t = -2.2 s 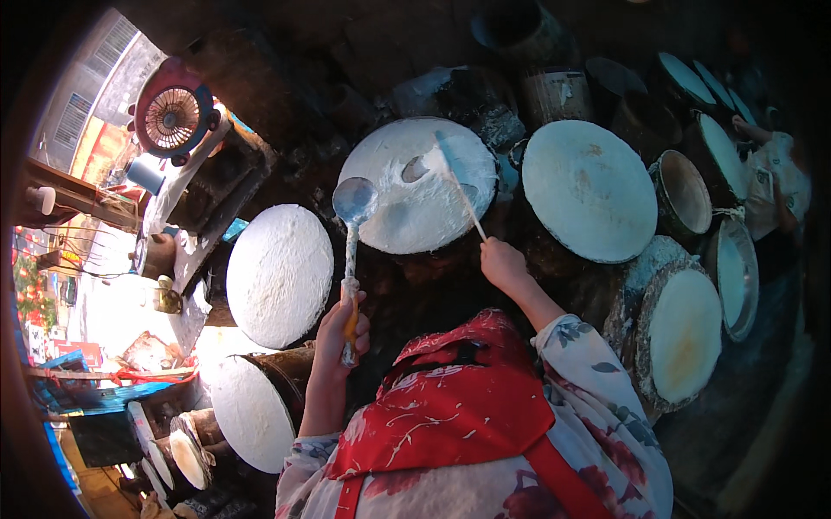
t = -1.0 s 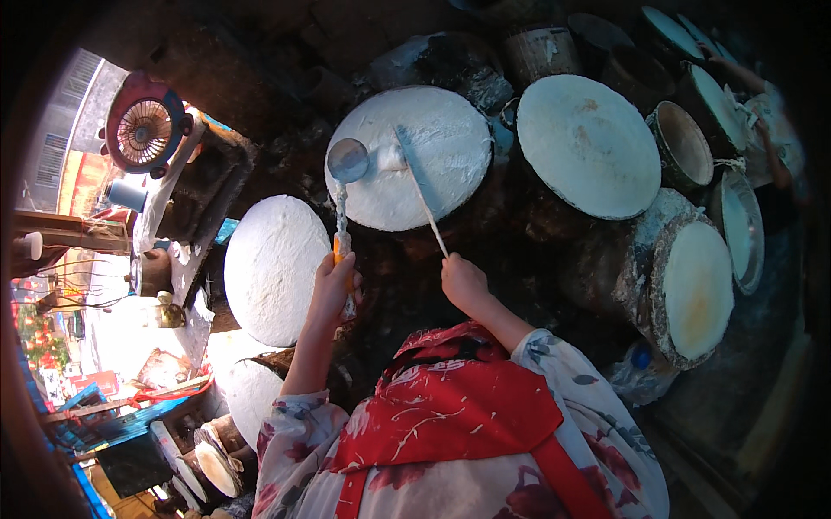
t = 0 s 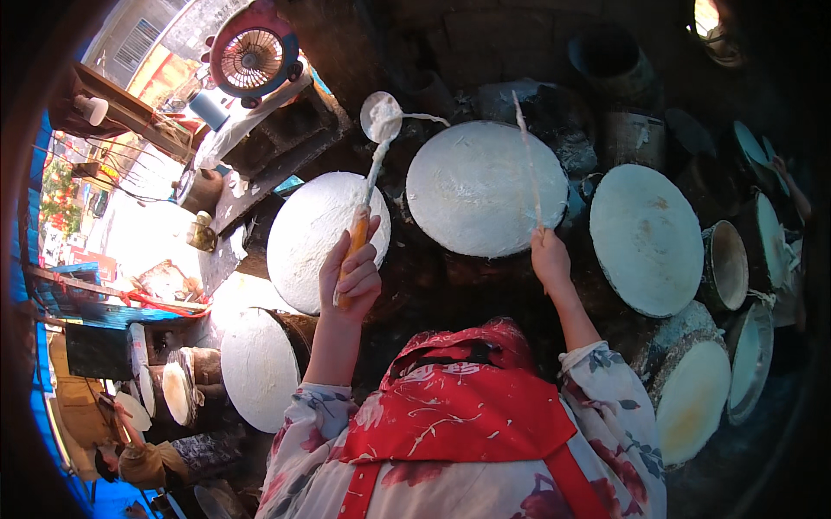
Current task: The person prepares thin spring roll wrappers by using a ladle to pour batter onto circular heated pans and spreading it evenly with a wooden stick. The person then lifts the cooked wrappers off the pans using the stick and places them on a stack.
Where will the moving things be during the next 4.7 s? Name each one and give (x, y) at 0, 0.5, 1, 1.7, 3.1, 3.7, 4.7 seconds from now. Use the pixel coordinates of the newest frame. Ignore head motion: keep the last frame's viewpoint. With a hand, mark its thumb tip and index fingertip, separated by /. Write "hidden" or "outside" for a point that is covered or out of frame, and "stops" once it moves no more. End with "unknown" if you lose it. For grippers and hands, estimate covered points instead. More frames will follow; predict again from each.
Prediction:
metal ladle with orange handle: (367, 188) (323, 225) (341, 246) (556, 285) (600, 310) (593, 288) (572, 339)
long flat wooden spreading stick: (532, 175) (490, 195) (526, 234) (671, 350) (593, 214) hidden (710, 268)
thin round spring roll wrapper: (645, 240) (645, 240) (645, 240) (645, 240) (657, 241) (745, 276) (692, 401)
left hand: (347, 233)/(376, 219) (306, 258)/(331, 251) (324, 275)/(352, 272) (509, 304)/(537, 316) (578, 340)/(589, 341) (555, 321)/(576, 325) (549, 393)/(560, 383)
right hand: (532, 232)/(536, 241) (514, 243)/(521, 248) (529, 285)/(535, 295) (627, 406)/(627, 413) (624, 277)/(634, 273) (776, 350)/(774, 347) (694, 359)/(690, 360)

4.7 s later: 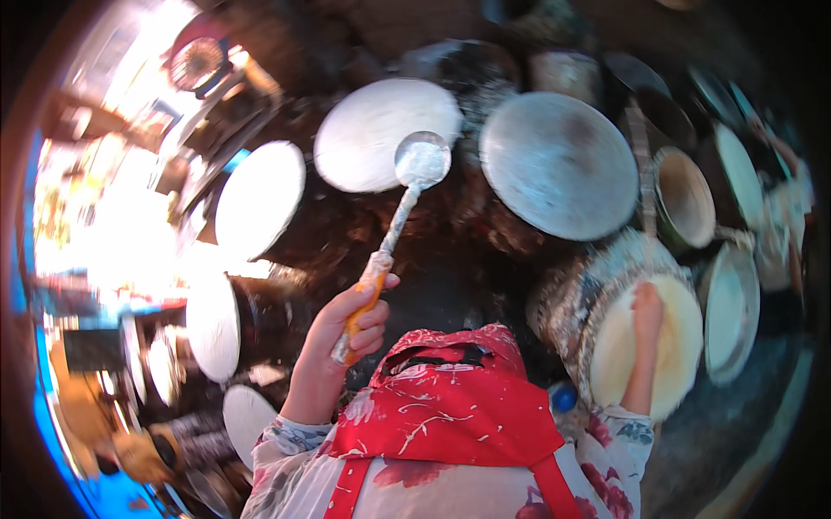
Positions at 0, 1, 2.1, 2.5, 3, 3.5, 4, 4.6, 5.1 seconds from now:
metal ladle with orange handle: (392, 236) outside outside outside (286, 512) (438, 286) (598, 193) (567, 144) (541, 116)
long flat wooden spreading stick: (644, 188) (362, 412) (324, 411) (323, 406) (385, 363) (564, 277) (599, 256) (589, 203) (609, 208)
left hand: (368, 290)/(393, 285) outside outside outside outside/(309, 517) (416, 328)/(442, 322) (580, 228)/(574, 222) (538, 170)/(541, 146) (511, 146)/(515, 120)
right hand: (639, 293)/(637, 296) (420, 425)/(432, 416) (377, 418)/(386, 414) (381, 414)/(391, 410) (436, 398)/(439, 400) (547, 327)/(539, 323) (571, 288)/(560, 295) (546, 244)/(542, 249) (567, 242)/(569, 245)

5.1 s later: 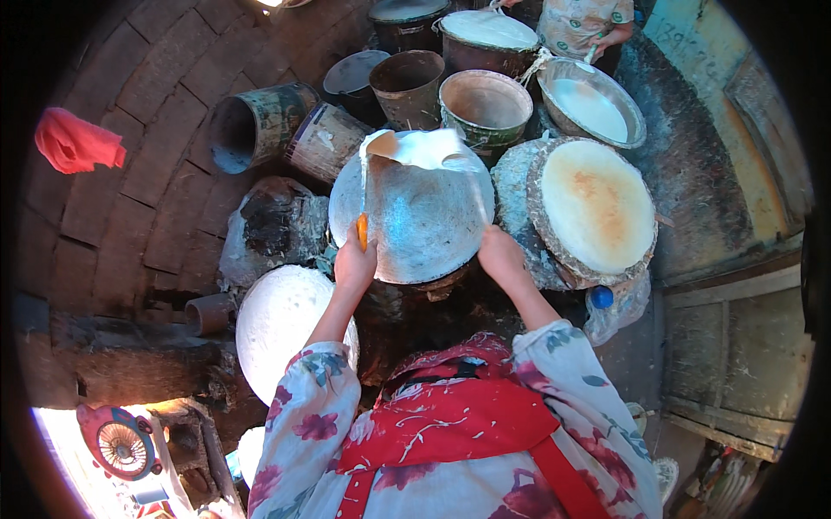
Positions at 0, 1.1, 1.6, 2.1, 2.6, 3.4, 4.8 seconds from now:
metal ladle with orange handle: (364, 195) (328, 260) (325, 282) (328, 307) (339, 325) (367, 330) (317, 358)
long flat wooden spreading stick: (475, 184) (435, 158) (401, 195) (399, 223) (420, 228) (445, 173) (403, 293)
left hand: (375, 241)/(352, 221) (357, 300)/(335, 293) (355, 318)/(342, 313) (357, 339)/(355, 340) (370, 360)/(371, 362) (409, 372)/(392, 365) (339, 402)/(347, 392)
right hand: (484, 241)/(486, 240) (478, 200)/(477, 200) (465, 213)/(463, 213) (478, 218)/(474, 219) (493, 203)/(492, 205) (508, 197)/(510, 194) (445, 334)/(451, 337)

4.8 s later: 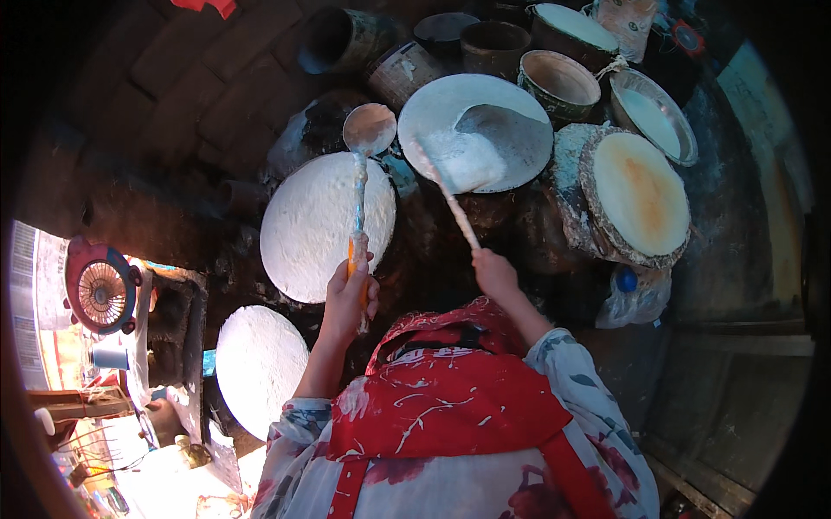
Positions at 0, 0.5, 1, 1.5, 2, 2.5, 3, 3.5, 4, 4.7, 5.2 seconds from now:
metal ladle with orange handle: (358, 210) (378, 196) (397, 192) (421, 183) (419, 189) (432, 170) (431, 178) (420, 162) (431, 160) (397, 152) (373, 307)
long flat wooden spreading stick: (451, 201) (525, 177) (488, 205) (527, 146) (537, 134) (544, 138) (496, 136) (557, 158) (507, 147) (512, 104) (480, 146)
left hand: (363, 261)/(373, 260) (374, 243)/(388, 247) (396, 232)/(407, 240) (422, 226)/(432, 232) (417, 229)/(434, 232) (425, 208)/(443, 217) (428, 211)/(440, 223) (425, 195)/(423, 208) (436, 182)/(436, 194) (389, 200)/(419, 180) (399, 346)/(412, 329)
right hand: (479, 251)/(483, 260) (543, 236)/(539, 250) (537, 249)/(543, 256) (566, 193)/(570, 200) (554, 164)/(557, 169) (559, 184)/(561, 188) (545, 169)/(545, 171) (573, 207)/(576, 214) (518, 204)/(522, 211) (536, 159)/(538, 168) (533, 185)/(536, 187)

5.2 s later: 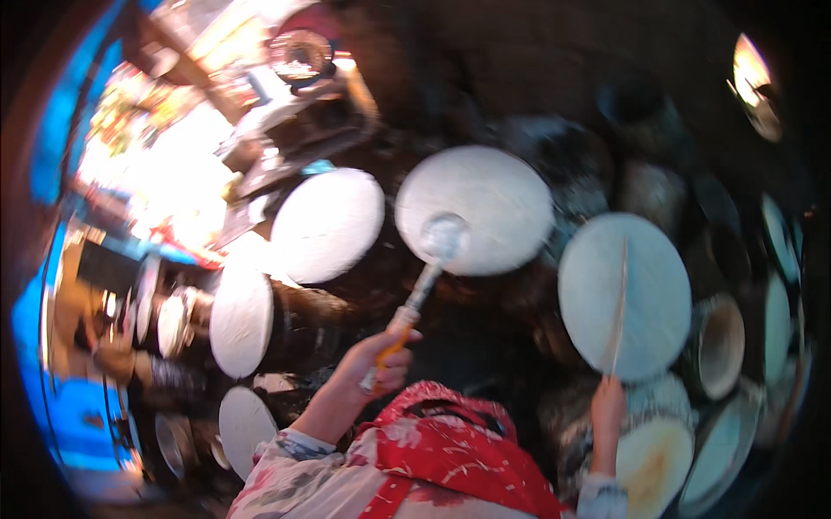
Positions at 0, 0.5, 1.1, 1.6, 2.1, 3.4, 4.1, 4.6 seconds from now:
metal ladle with orange handle: (417, 296) (343, 370) (273, 418) (250, 412) (249, 413) (255, 508) outside outside
long flat wooden spreading stick: (619, 311) (609, 331) (412, 299) (363, 312) (349, 308) (306, 415) (301, 447) (281, 446)
left hand: (394, 332)/(414, 336) (352, 398)/(364, 398) (284, 431)/(295, 432) (272, 428)/(281, 428) (285, 435)/(290, 432) (272, 518)/(274, 512) outside outside
right hand: (603, 381)/(602, 384) (591, 393)/(595, 394) (459, 377)/(466, 373) (422, 368)/(419, 359) (426, 367)/(417, 358) (355, 431)/(371, 428) (345, 463)/(361, 461) (325, 453)/(340, 449)

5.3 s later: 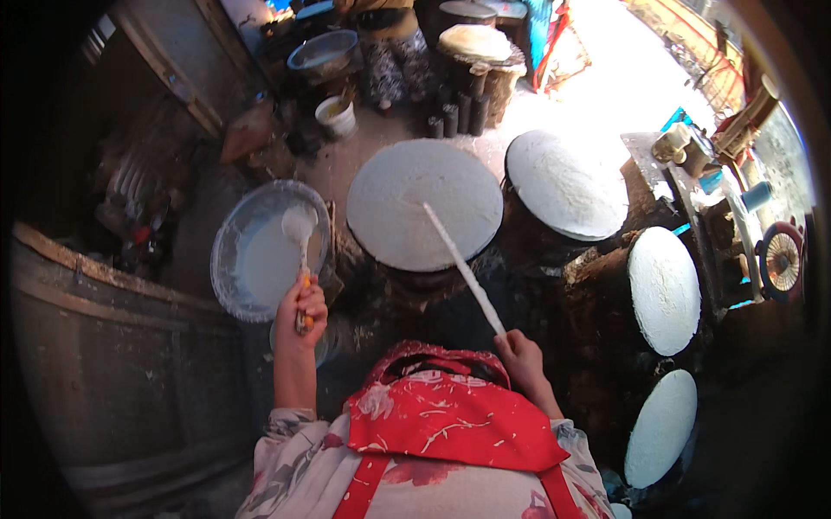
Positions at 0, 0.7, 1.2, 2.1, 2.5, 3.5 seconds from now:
metal ladle with orange handle: (304, 266) (299, 280) (297, 289) (255, 346) (257, 279) (523, 382)
long flat wooden spreading stick: (467, 275) (517, 312) (489, 295) (342, 246) (505, 96) hidden
thin round spring roll wrapper: (423, 205) (423, 205) (423, 205) (419, 201) (472, 121) outside
right hand: (498, 339)/(507, 344) (567, 368)/(582, 367) (551, 334)/(568, 330) (413, 248)/(417, 239) (505, 129)/(510, 139) outside

